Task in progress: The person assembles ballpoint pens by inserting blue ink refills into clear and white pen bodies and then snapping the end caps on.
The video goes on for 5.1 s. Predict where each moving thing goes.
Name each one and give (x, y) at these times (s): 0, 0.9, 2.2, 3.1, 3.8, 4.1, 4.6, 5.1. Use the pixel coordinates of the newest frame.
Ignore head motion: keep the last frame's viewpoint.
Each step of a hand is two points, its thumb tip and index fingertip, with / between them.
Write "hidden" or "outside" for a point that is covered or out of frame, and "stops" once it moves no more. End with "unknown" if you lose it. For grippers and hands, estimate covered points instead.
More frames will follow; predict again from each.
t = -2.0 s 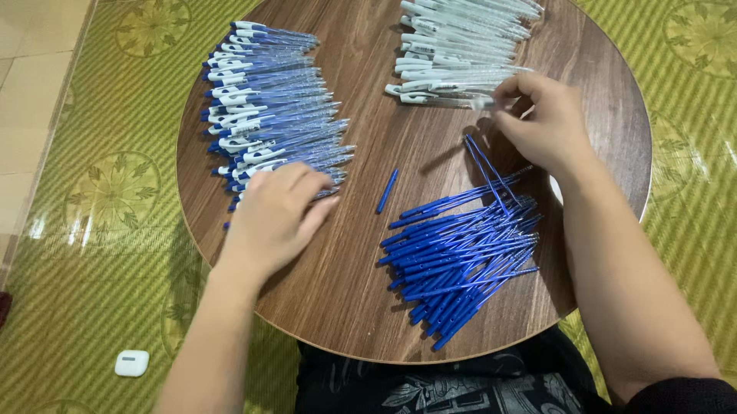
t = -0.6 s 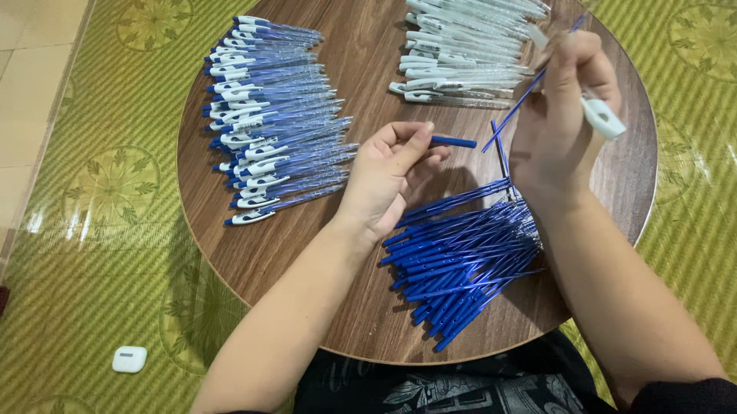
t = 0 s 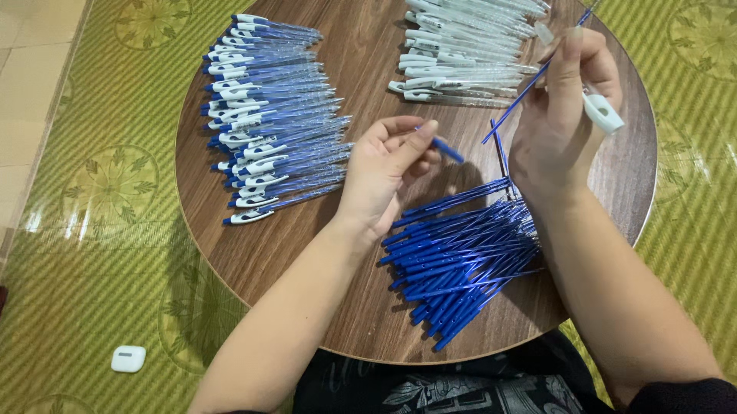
clear and white pen body: (585, 92) (570, 102) (539, 59) (457, 124) (257, 105) (262, 100) (295, 94) (295, 94)
thin blue ink refill: (537, 78) (515, 90) (450, 122) hidden hidden hidden hidden hidden
blue pen end cap: (443, 148) (464, 160) (411, 143) hidden hidden hidden hidden hidden
left hand: (431, 129)/(417, 123) (470, 168)/(471, 148) (419, 145)/(421, 136) (394, 123)/(408, 128) (176, 100)/(200, 118) (183, 96)/(197, 133) (212, 97)/(217, 111) (357, 144)/(358, 148)
right hand: (572, 40)/(556, 58) (547, 51)/(524, 80) (523, 77)/(497, 55) (441, 117)/(453, 127) (473, 92)/(474, 68) (497, 83)/(495, 66) (511, 103)/(506, 97) (512, 110)/(507, 103)

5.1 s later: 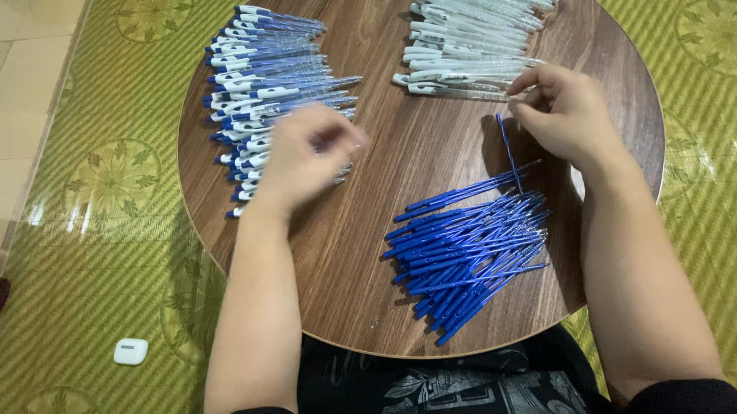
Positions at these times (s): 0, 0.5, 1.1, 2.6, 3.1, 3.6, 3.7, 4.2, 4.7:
thin blue ink refill: (509, 153) (504, 153) (454, 138) (434, 111) (430, 111) (441, 115) hidden hidden hidden
blue pen end cap: hidden (405, 227) (393, 149) (382, 133) (378, 133) (392, 134) hidden hidden hidden
clear and white pen body: hidden hidden hidden (482, 85) (517, 74) (449, 113) (448, 116) (447, 127) (282, 110)
left hand: (360, 138)/(361, 143) (405, 240)/(390, 230) (380, 158)/(383, 152) (368, 144)/(369, 143) (363, 145)/(364, 142) (394, 139)/(395, 125) (404, 133)/(401, 127) (396, 126)/(397, 133) (228, 112)/(237, 130)
right hand: (516, 106)/(511, 99) (499, 152)/(515, 153) (461, 140)/(467, 137) (495, 101)/(492, 90) (529, 77)/(530, 69) (453, 107)/(452, 102) (447, 106)/(444, 106) (444, 104)/(453, 119) (455, 127)/(437, 100)

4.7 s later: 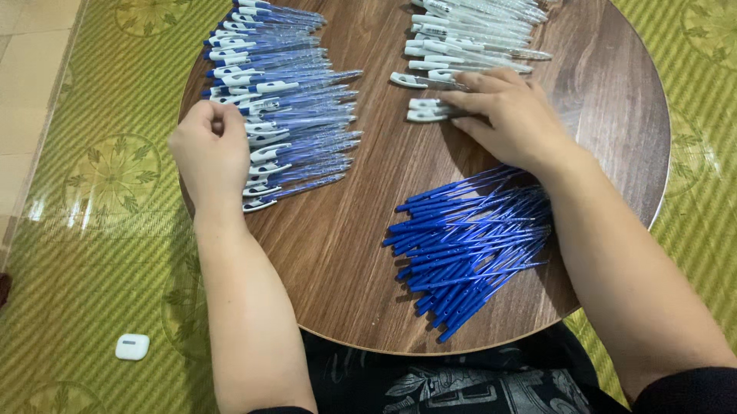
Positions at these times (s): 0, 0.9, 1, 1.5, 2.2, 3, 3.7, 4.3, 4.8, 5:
clear and white pen body: (455, 105) (481, 121) (482, 114) (508, 75) (525, 75) (580, 43) (579, 42) (546, 47) (524, 61) (523, 64)
blue refill with end cap: hidden (463, 184) (463, 184) (461, 186) (417, 123) (417, 98) (425, 102) (425, 103) (400, 104) (407, 107)
clear and white pen body: (455, 114) (471, 147) stops
left hand: (227, 107)/(236, 126) (436, 191)/(415, 183) (437, 194)/(417, 180) (412, 181)/(417, 183) (378, 150)/(363, 151) (369, 145)/(395, 118) (373, 151)/(402, 121) (372, 151)/(401, 121) (359, 135)/(368, 121) (365, 137)/(374, 124)
right hand: (457, 123)/(440, 95) (493, 123)/(482, 116) (491, 117)/(483, 110) (520, 84)/(519, 71) (529, 87)/(521, 72) (507, 63)/(511, 59) (493, 42)/(502, 40) (461, 68)/(474, 59) (509, 52)/(506, 38) (497, 68)/(486, 57)

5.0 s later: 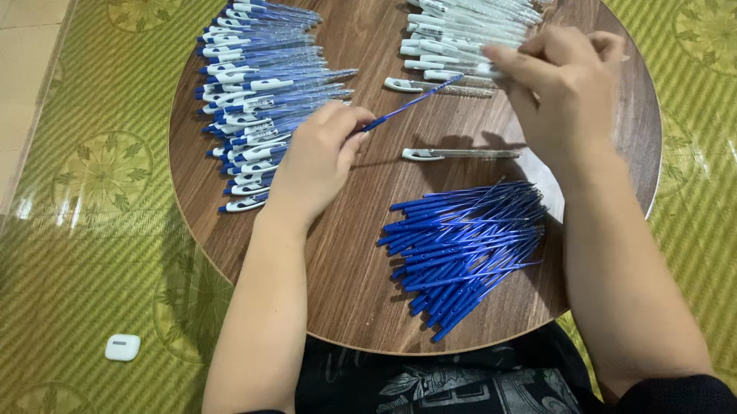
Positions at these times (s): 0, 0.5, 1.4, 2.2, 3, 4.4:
clear and white pen body: (524, 63) (527, 65) (468, 112) (457, 120) (273, 128) hidden
blue refill with end cap: (405, 106) (408, 106) (405, 123) hidden hidden hidden
clear and white pen body: (461, 154) (461, 154) (461, 154) (461, 154) (459, 152) (495, 94)
left hand: (363, 135)/(372, 123) (362, 136)/(374, 120) (404, 127)/(396, 122) (396, 112)/(396, 111) (193, 122)/(197, 133) (422, 206)/(401, 193)
right hand: (495, 67)/(484, 56) (502, 52)/(485, 57) (428, 123)/(430, 106) (417, 125)/(413, 101) (446, 144)/(449, 135) (501, 107)/(492, 96)

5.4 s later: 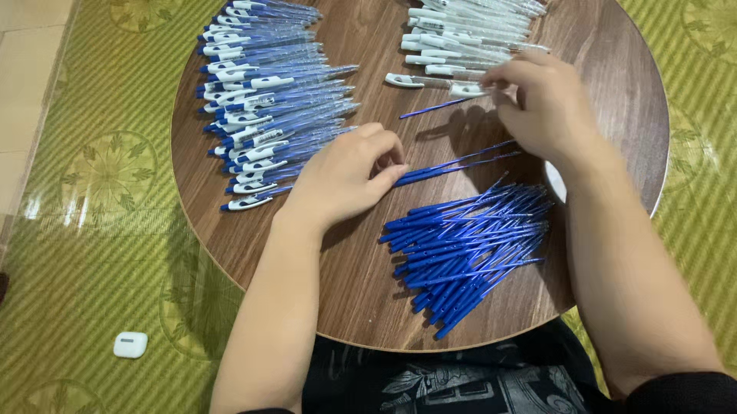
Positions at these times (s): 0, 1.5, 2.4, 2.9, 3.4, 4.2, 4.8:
clear and white pen body: (493, 90) (521, 79) (457, 109) (452, 115) (400, 132) (305, 145) hidden
blue refill with end cap: (443, 167) (417, 123) (401, 105) hidden hidden hidden hidden
clear and white pen body: (440, 83) (440, 83) (440, 83) (440, 83) (440, 83) (443, 101) (456, 107)
left hand: (405, 170)/(398, 170) (369, 148)/(366, 154) (384, 99)/(385, 103) (396, 106)/(393, 128) (401, 131)/(389, 108) (327, 154)/(328, 142) (328, 168)/(341, 149)
right hand: (505, 98)/(484, 84) (504, 84)/(510, 67) (430, 119)/(427, 104) (430, 113)/(425, 102) (414, 139)/(407, 125) (481, 109)/(472, 95) (496, 121)/(492, 110)

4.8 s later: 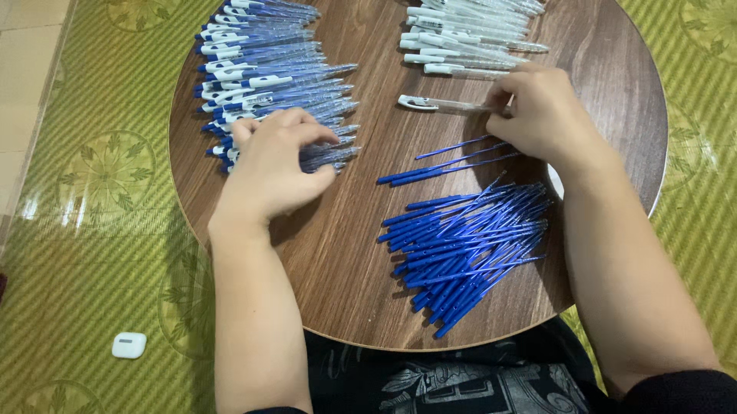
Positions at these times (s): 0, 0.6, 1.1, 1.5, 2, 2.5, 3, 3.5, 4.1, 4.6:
clear and white pen body: (456, 106) (490, 59) (524, 61) (522, 124) (485, 152) (482, 168) (466, 175) (466, 175) (460, 179) (544, 68)
thin blue ink refill: (459, 146) (459, 146) (459, 146) (459, 146) (448, 146) (445, 147) (442, 147) (436, 146) (432, 149) (441, 112)
blue pen end cap: (398, 176) (411, 170) (404, 154) (397, 153) (389, 152) (388, 153) (389, 154) (392, 151) (397, 154) (379, 134)
left hand: (328, 168)/(340, 148) (390, 178)/(379, 174) (381, 163)/(374, 162) (376, 164)/(382, 160) (368, 160)/(367, 162) (367, 163)/(367, 160) (369, 163)/(365, 163) (370, 162)/(367, 162) (384, 163)/(376, 161) (360, 148)/(361, 145)
right hand: (496, 120)/(492, 109) (520, 84)/(520, 77) (528, 68)/(544, 62) (493, 127)/(513, 118) (452, 147)/(448, 139) (451, 154)/(468, 137) (464, 139)/(465, 135) (467, 138)/(460, 132) (445, 150)/(453, 138) (570, 54)/(569, 32)

